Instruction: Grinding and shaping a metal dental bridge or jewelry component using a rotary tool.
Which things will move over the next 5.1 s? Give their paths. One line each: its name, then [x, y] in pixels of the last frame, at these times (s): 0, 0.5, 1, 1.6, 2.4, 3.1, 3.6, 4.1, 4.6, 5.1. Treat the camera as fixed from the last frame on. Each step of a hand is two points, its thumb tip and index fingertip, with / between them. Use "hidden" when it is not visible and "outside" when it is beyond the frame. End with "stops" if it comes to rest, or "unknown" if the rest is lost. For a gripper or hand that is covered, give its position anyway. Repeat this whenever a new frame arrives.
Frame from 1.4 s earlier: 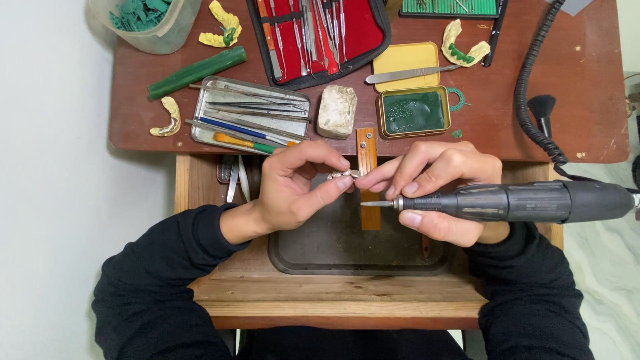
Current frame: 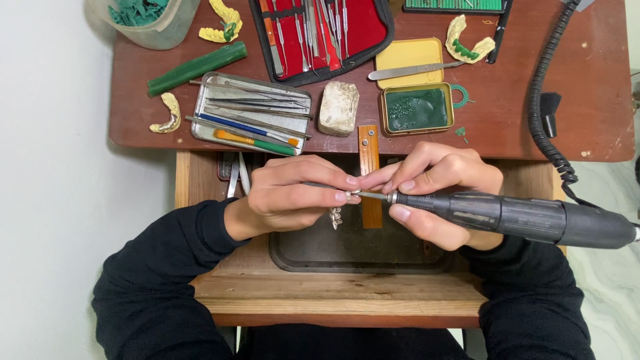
black corded rotary tool: [505, 215] [502, 220] [501, 218] [504, 218] [502, 222] [501, 223] [497, 227] [497, 235] [512, 224] [505, 227]
right hand: [400, 210]/[416, 196] [390, 209]/[409, 196] [389, 210]/[408, 197] [392, 210]/[411, 199] [389, 215]/[406, 202] [389, 215]/[405, 205] [388, 215]/[403, 202] [384, 214]/[400, 205] [400, 213]/[421, 204] [391, 216]/[409, 205]

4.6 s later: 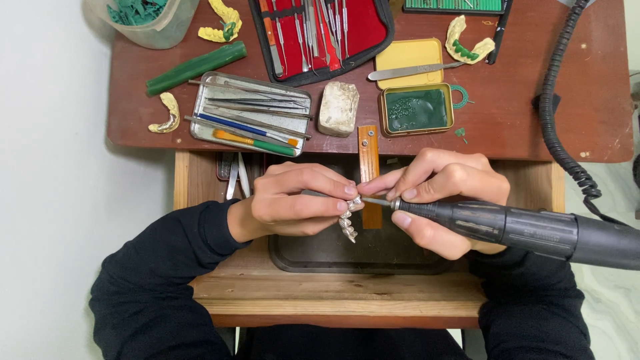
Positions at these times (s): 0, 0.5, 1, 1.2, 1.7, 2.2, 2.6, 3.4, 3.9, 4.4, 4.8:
black corded rotary tool: [515, 227] [508, 229] [509, 229] [507, 229] [496, 244] [504, 234] [517, 221] [512, 215] [508, 222] [501, 222] [517, 199]
silver metal dental bridge: [346, 218] [347, 219] [344, 220] [344, 220] [343, 215] [340, 211] [342, 202] [357, 189] stops
left hand: [353, 204]/[345, 207] [353, 207]/[350, 207] [352, 205]/[348, 208] [352, 203]/[349, 206] [351, 205]/[345, 199] [353, 204]/[344, 193] [350, 205]/[342, 189] [348, 194]/[352, 179] stops
right hand: [401, 214]/[422, 206] [392, 217]/[411, 207] [392, 218]/[408, 207] [391, 216]/[409, 206] [383, 217]/[399, 209] [389, 213]/[406, 202] [398, 218]/[418, 205] [393, 214]/[414, 201] [389, 214]/[408, 204] [385, 215]/[401, 204] [402, 212]/[418, 198]

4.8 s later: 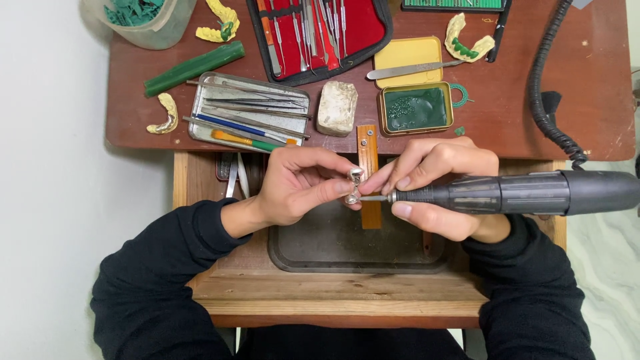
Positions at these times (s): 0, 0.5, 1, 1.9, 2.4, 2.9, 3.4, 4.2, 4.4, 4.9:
black corded rotary tool: [512, 194] [502, 205] [507, 212] [516, 192] [513, 194] [506, 207] [507, 209] [510, 208] [515, 205] [513, 196]
left hand: [343, 191]/[350, 175] [344, 189]/[351, 173] [345, 189]/[350, 173] [345, 187]/[348, 170] [343, 188]/[344, 169] [345, 191]/[346, 172] [344, 191]/[344, 174] [343, 191]/[343, 176] [344, 191]/[343, 174] [340, 177]/[347, 158]

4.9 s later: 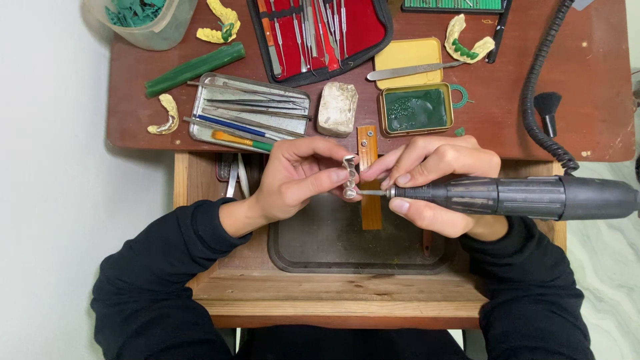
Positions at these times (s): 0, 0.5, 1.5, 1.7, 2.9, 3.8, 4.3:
black corded rotary tool: [511, 196] [495, 204] [493, 203] [492, 200] [495, 191] [489, 157] [488, 161]
left hand: [339, 178]/[347, 159] [345, 180]/[352, 165] [347, 181]/[354, 166] [347, 181]/[353, 168] [348, 181]/[356, 168] [355, 181]/[363, 168] [353, 179]/[361, 166]
right hand: [398, 202]/[410, 189] [383, 208]/[401, 196] [386, 207]/[402, 197] [383, 207]/[400, 198] [386, 204]/[402, 197] [382, 198]/[394, 184] [379, 197]/[392, 186]

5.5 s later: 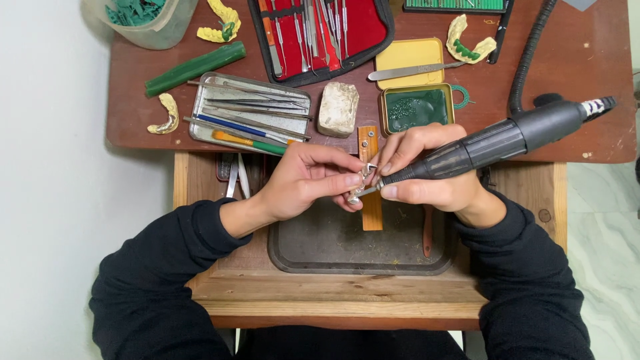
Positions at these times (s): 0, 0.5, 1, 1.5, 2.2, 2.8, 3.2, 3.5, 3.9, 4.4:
black corded rotary tool: [477, 149] [472, 150] [472, 150] [475, 147] [472, 147] [487, 139] [500, 156] [508, 182] [510, 206] [501, 205]
silver metal dental bridge: [361, 183] [361, 185] [361, 186] [361, 186] [360, 184] [359, 183] [356, 171] [348, 170] [343, 191] [347, 195]
left hand: [355, 180]/[363, 168] [353, 181]/[361, 171] [353, 182]/[361, 171] [353, 182]/[361, 171] [352, 180]/[360, 168] [353, 179]/[361, 165] [353, 174]/[360, 150] [354, 179]/[356, 153] [351, 196]/[343, 178] [350, 198]/[340, 184]
right hand: [380, 193]/[389, 178] [376, 197]/[385, 181] [375, 199]/[384, 183] [378, 196]/[389, 181] [380, 195]/[388, 180] [397, 184]/[402, 169] [397, 183]/[408, 167] [395, 188]/[408, 172] [397, 201]/[413, 188] [389, 202]/[409, 193]

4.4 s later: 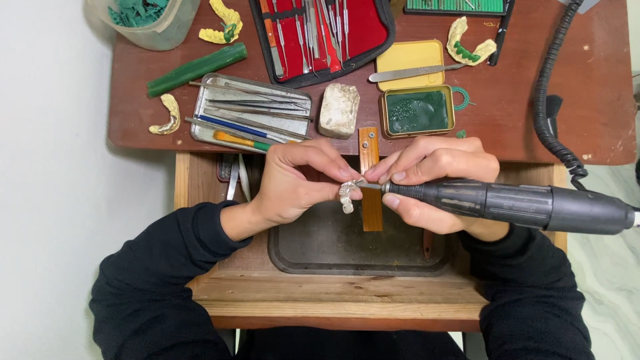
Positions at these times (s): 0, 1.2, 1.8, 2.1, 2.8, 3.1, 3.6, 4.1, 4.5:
black corded rotary tool: [502, 202] [503, 193] [501, 189] [503, 188] [500, 191] [501, 191] [504, 191] [518, 186] [521, 193]
left hand: [350, 197]/[341, 183] [352, 198]/[344, 184] [354, 201]/[347, 184] [354, 199]/[347, 182] [353, 201]/[346, 184] [352, 202]/[345, 185] [353, 201]/[346, 184] [350, 202]/[341, 183] [347, 200]/[335, 169]
right hand: [389, 200]/[410, 191] [391, 196]/[410, 188] [392, 199]/[409, 190] [392, 197]/[409, 187] [390, 200]/[407, 190] [389, 199]/[409, 190] [391, 199]/[408, 189] [402, 197]/[413, 181] [406, 199]/[418, 182]

